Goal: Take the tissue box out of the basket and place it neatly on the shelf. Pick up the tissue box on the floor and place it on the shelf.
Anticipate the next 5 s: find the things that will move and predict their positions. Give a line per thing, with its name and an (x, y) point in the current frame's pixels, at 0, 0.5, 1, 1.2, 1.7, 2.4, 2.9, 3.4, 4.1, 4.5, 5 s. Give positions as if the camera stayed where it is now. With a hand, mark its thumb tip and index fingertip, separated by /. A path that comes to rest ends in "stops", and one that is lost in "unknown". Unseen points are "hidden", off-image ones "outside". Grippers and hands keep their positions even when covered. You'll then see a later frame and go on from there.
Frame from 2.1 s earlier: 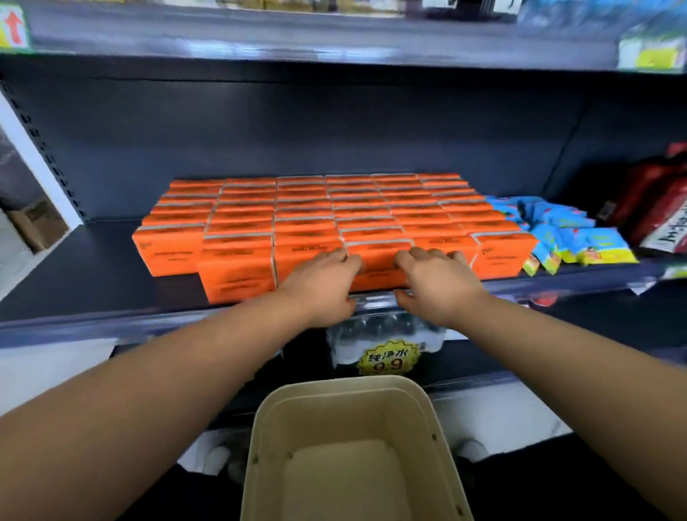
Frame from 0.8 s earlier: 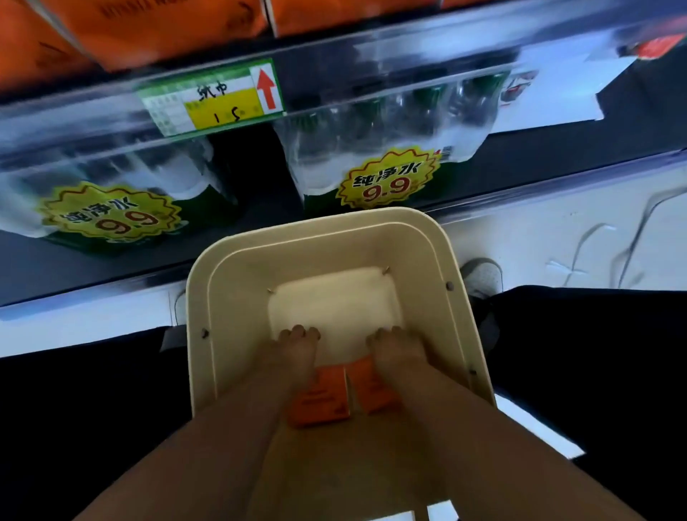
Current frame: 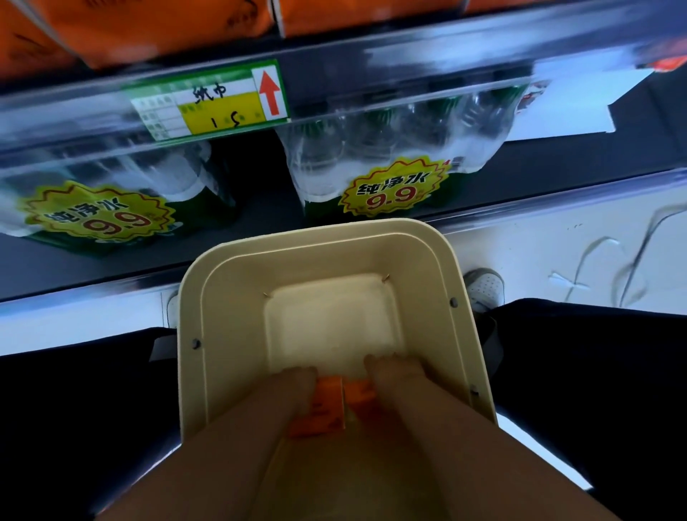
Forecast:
orange tissue pack: (319, 406) (322, 397) (285, 330) (260, 320) outside outside outside outside outside hidden hidden
orange tissue pack: (365, 400) (371, 382) (364, 334) (357, 321) (7, 297) hidden hidden outside outside outside outside
left hand: (315, 412)/(310, 390) (307, 392)/(311, 375) (286, 339)/(285, 301) (249, 327)/(256, 290) outside outside outside unknown
right hand: (377, 377)/(371, 360) (384, 375)/(378, 360) (379, 342)/(368, 317) (376, 331)/(364, 296) outside unknown

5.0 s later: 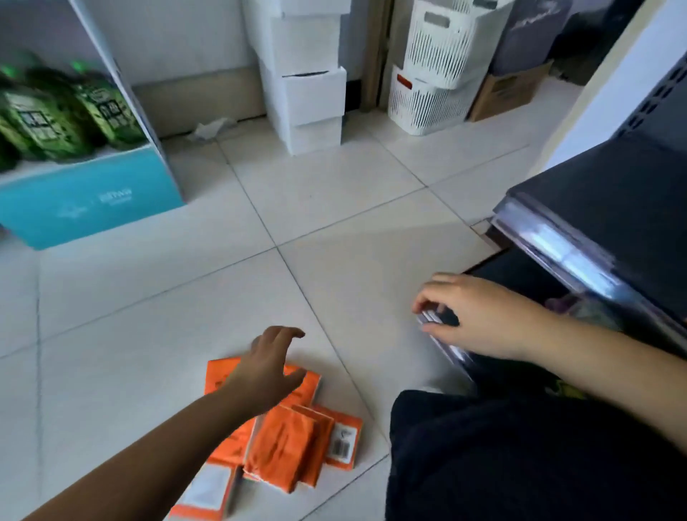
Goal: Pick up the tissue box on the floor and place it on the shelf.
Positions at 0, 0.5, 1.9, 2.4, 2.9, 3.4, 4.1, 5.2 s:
orange tissue pack: (279, 447) (285, 436) (292, 409) (284, 305) (405, 181) (659, 104) outside outside
orange tissue pack: (316, 445) (316, 445) (327, 397) (348, 315) (469, 238) outside outside outside
left hand: (306, 373)/(301, 335) (292, 441)/(267, 403) (306, 397)/(283, 396) (279, 334)/(274, 303) (376, 214)/(384, 168) (562, 133)/(585, 85) (664, 148)/outside outside
right hand: (420, 328)/(413, 316) (300, 375)/(294, 367) (325, 414)/(320, 390) (356, 324)/(352, 292) (467, 251)/(464, 205) outside outside outside

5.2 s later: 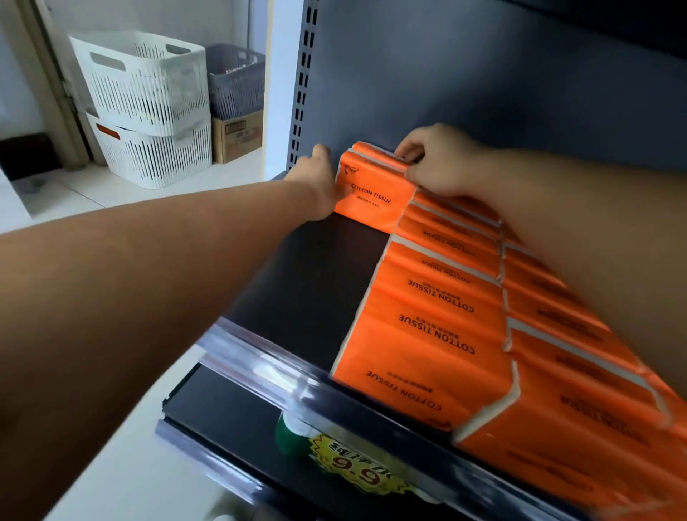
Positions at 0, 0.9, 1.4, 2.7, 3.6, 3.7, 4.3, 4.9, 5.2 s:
orange tissue pack: (374, 193) (357, 177) stops
orange tissue pack: (382, 158) (365, 151) stops
orange tissue pack: outside outside outside outside outside outside (204, 215) (302, 218) (320, 215)
orange tissue pack: outside outside outside outside outside outside (261, 136) (356, 192) (366, 198)
left hand: (347, 185)/(324, 155) outside outside outside outside outside (191, 286)/(189, 130) (277, 247)/(296, 165) (304, 246)/(312, 165)
right hand: (410, 171)/(396, 153) outside outside outside outside outside (291, 149)/(279, 178) (364, 193)/(362, 152) (379, 203)/(387, 167)

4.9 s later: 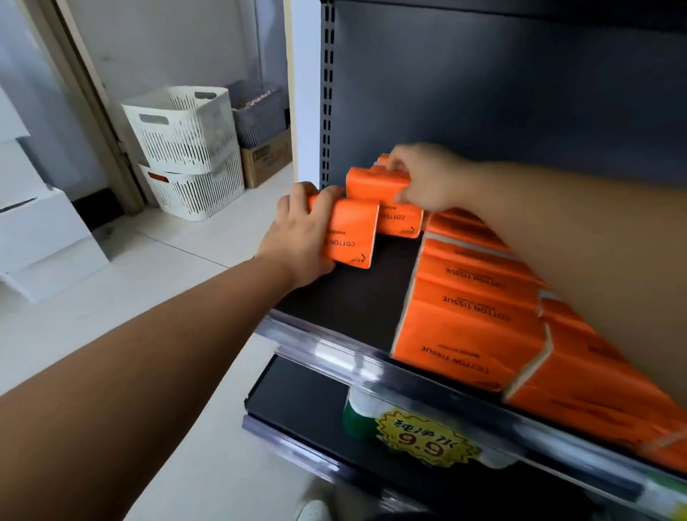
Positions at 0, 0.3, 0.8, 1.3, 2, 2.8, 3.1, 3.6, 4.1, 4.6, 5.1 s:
orange tissue pack: (346, 230) (360, 225) (397, 220) (384, 217) stops
orange tissue pack: (389, 201) (397, 204) (396, 176) (389, 181) hidden hidden hidden hidden hidden hidden hidden
orange tissue pack: outside outside outside outside outside outside outside outside outside outside (12, 459)
left hand: (328, 257)/(335, 187) (351, 253)/(348, 184) (375, 233)/(363, 159) (315, 243)/(304, 157) outside outside outside outside outside outside (61, 507)/(105, 428)
right hand: (395, 200)/(388, 166) (409, 206)/(412, 174) (428, 188)/(403, 164) (377, 200)/(386, 170) outside outside outside outside outside outside (99, 488)/(57, 388)

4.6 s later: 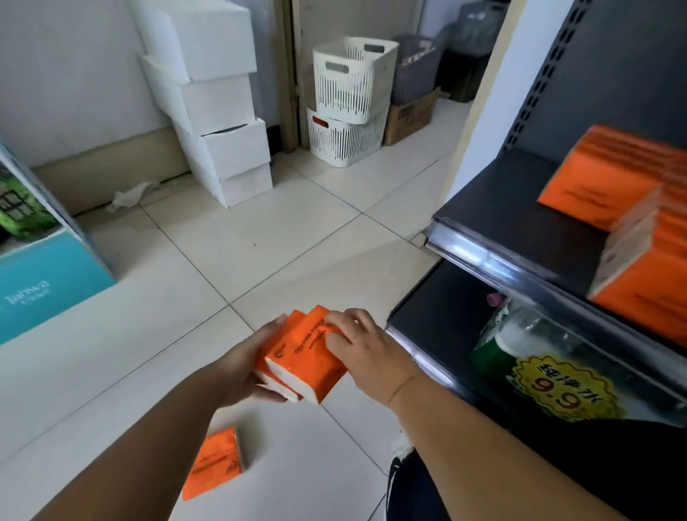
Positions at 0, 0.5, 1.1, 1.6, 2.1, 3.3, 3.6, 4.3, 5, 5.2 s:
orange tissue pack: (277, 352) (390, 267) (577, 151) (576, 174) (588, 171) hidden hidden hidden hidden hidden
orange tissue pack: (309, 356) (415, 313) (563, 211) (555, 222) (562, 211) (582, 214) stops
orange tissue pack: hidden hidden hidden hidden hidden hidden hidden outside (237, 519) outside
left hand: (292, 317)/(302, 347) (411, 300)/(396, 275) (583, 208)/(581, 166) (543, 239)/(545, 145) (549, 222)/(553, 163) (336, 234)/(344, 182) (221, 334)/(215, 290) (216, 469)/(200, 432) (223, 468)/(197, 440) (223, 469)/(192, 449)
right hand: (350, 354)/(333, 348) (422, 300)/(407, 234) (561, 235)/(574, 119) (556, 234)/(584, 172) (592, 224)/(594, 164) (408, 223)/(414, 172) (254, 308)/(265, 267) outside outside/(264, 479) outside/(279, 502)

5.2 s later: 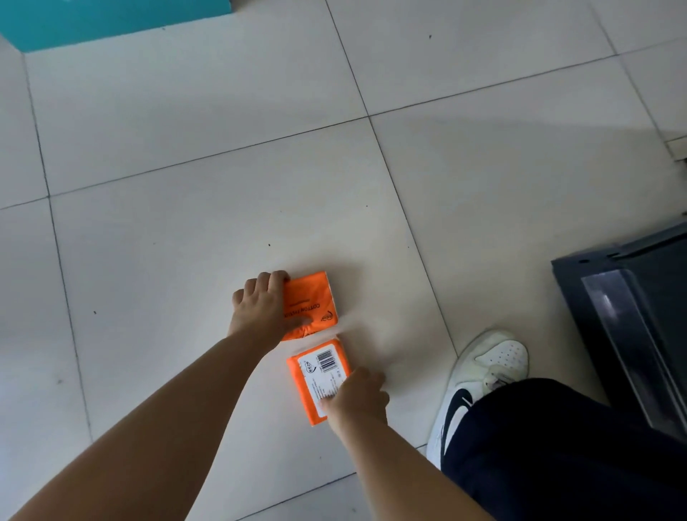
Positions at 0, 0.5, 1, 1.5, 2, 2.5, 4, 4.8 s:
orange tissue pack: (307, 305) (308, 314) (313, 318) (317, 309) (358, 286) (577, 266) hidden hidden
orange tissue pack: (321, 378) (315, 388) (362, 324) (356, 345) (396, 326) (598, 332) hidden hidden
left hand: (312, 315)/(284, 275) (314, 323)/(277, 294) (325, 319)/(286, 316) (350, 330)/(308, 323) (391, 320)/(356, 290) (542, 303)/(503, 246) unknown
right hand: (325, 395)/(357, 373) (351, 388)/(352, 381) (377, 355)/(383, 335) (382, 346)/(383, 319) (401, 323)/(419, 292) (628, 336)/(616, 290) unknown

